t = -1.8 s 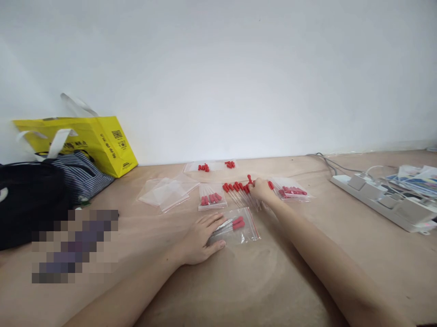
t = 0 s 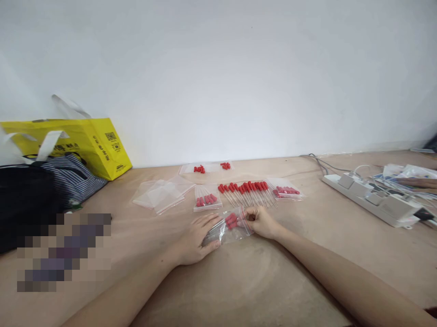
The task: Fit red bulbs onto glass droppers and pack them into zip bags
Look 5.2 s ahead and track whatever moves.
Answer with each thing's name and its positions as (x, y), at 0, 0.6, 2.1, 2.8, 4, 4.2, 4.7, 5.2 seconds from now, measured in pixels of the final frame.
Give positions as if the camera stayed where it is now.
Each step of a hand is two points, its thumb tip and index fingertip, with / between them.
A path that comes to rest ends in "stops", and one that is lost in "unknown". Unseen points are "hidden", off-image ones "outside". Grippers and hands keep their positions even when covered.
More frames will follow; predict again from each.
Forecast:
glass dropper with red bulb: hidden (256, 189) (260, 211) (229, 233) (225, 229) stops
glass dropper with red bulb: hidden hidden hidden hidden hidden hidden (254, 189) (262, 190)
right hand: (237, 225)/(239, 225) (248, 181)/(250, 182) (270, 197)/(269, 200) (246, 219)/(246, 222) (237, 228)/(237, 219) (241, 219)/(241, 217) (251, 189)/(251, 184) (262, 187)/(259, 181)

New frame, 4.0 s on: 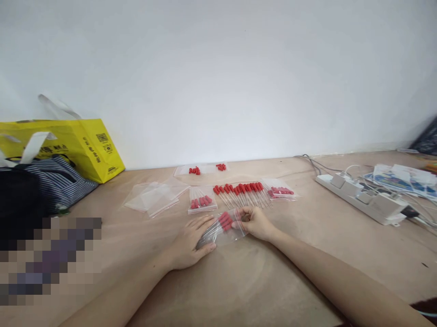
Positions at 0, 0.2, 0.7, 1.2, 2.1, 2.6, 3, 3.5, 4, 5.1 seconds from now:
glass dropper with red bulb: hidden hidden (249, 191) (257, 191) (258, 206) (252, 214) (232, 231) (223, 236) (220, 238) hidden
right hand: (232, 230)/(232, 221) (236, 221)/(236, 219) (246, 191)/(246, 185) (257, 188)/(254, 183) (261, 200)/(268, 198) (255, 206)/(260, 207) (242, 224)/(243, 225) (235, 235)/(238, 230) (239, 233)/(242, 233) (234, 251)/(233, 248)

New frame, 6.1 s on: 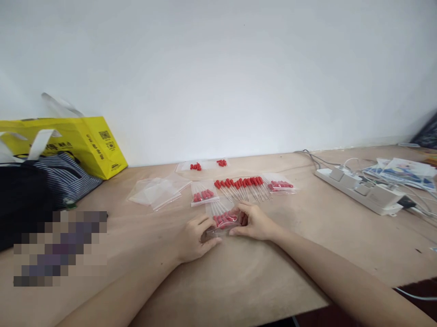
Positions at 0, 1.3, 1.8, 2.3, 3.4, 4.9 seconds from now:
clear zip bag: (223, 217) (220, 216) (221, 215) (224, 216) (273, 174) (276, 179)
clear zip bag: (167, 194) (167, 194) (167, 194) (167, 194) (167, 194) (208, 219)
left hand: (218, 237)/(215, 231) (223, 230)/(224, 231) (219, 229)/(222, 230) (215, 229)/(217, 230) (202, 213)/(203, 204) (220, 219)/(211, 239)
right hand: (231, 235)/(231, 220) (232, 229)/(235, 232) (231, 230)/(233, 233) (229, 229)/(230, 231) (284, 176)/(285, 178) (244, 211)/(243, 213)

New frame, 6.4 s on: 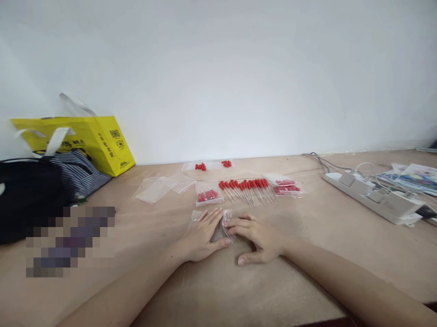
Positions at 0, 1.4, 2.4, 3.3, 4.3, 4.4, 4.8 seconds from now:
clear zip bag: (213, 225) (228, 229) stops
glass dropper with red bulb: hidden (262, 189) (256, 203) (224, 228) stops
glass dropper with red bulb: hidden hidden hidden hidden (233, 182) (245, 181) (269, 201)
left hand: (229, 242)/(225, 214) (227, 243)/(230, 215) (226, 242)/(227, 214) (225, 239)/(227, 216) (214, 245)/(220, 223) (215, 244)/(220, 223) (220, 241)/(225, 220)
right hand: (241, 269)/(226, 236) (257, 188)/(257, 185) (258, 195)/(263, 187) (237, 222)/(235, 223) (231, 190)/(233, 180) (244, 191)/(243, 174) (264, 194)/(268, 189)

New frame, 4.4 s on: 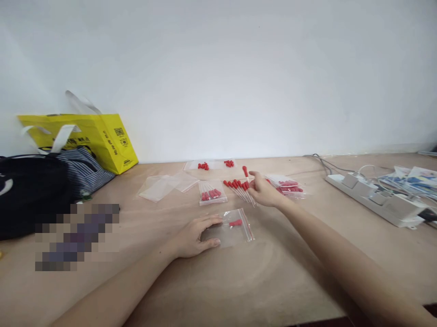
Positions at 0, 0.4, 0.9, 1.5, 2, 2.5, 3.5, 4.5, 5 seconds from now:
clear zip bag: (231, 228) (231, 228) (233, 226) (233, 226) (232, 226) (231, 226) (225, 224) (223, 226) (229, 228)
glass dropper with red bulb: (227, 225) (227, 225) (227, 225) (227, 225) (230, 224) (228, 222) (220, 219) (219, 219) (226, 221)
glass dropper with red bulb: (249, 181) (272, 201) (259, 209) (242, 222) (233, 228) (229, 225) (222, 223) (220, 222) (227, 225)
left hand: (218, 242)/(224, 222) (223, 240)/(228, 219) (224, 238)/(223, 210) (219, 243)/(219, 208) (219, 242)/(219, 207) (219, 243)/(219, 207) (219, 241)/(221, 211) (213, 244)/(220, 218) (219, 242)/(227, 217)
right hand: (247, 191)/(246, 174) (267, 194)/(271, 189) (256, 205)/(258, 204) (252, 217)/(250, 209) (246, 225)/(250, 220) (239, 224)/(241, 215) (237, 218)/(228, 213) unknown

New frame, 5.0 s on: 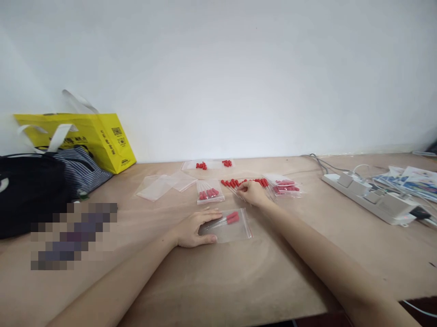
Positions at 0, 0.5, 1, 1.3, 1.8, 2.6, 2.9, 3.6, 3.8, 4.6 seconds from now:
glass dropper with red bulb: hidden (228, 186) (267, 199) (257, 209) (252, 210) (229, 226) (225, 228) stops
glass dropper with red bulb: hidden hidden hidden hidden hidden hidden hidden (233, 189) (231, 191) (260, 203)
right hand: (239, 193)/(238, 193) (225, 187)/(230, 189) (257, 204)/(262, 192) (253, 208)/(255, 207) (252, 208)/(256, 202) (241, 224)/(243, 221) (239, 228)/(242, 228) (233, 190)/(235, 191) (230, 189)/(234, 190) (254, 203)/(260, 197)

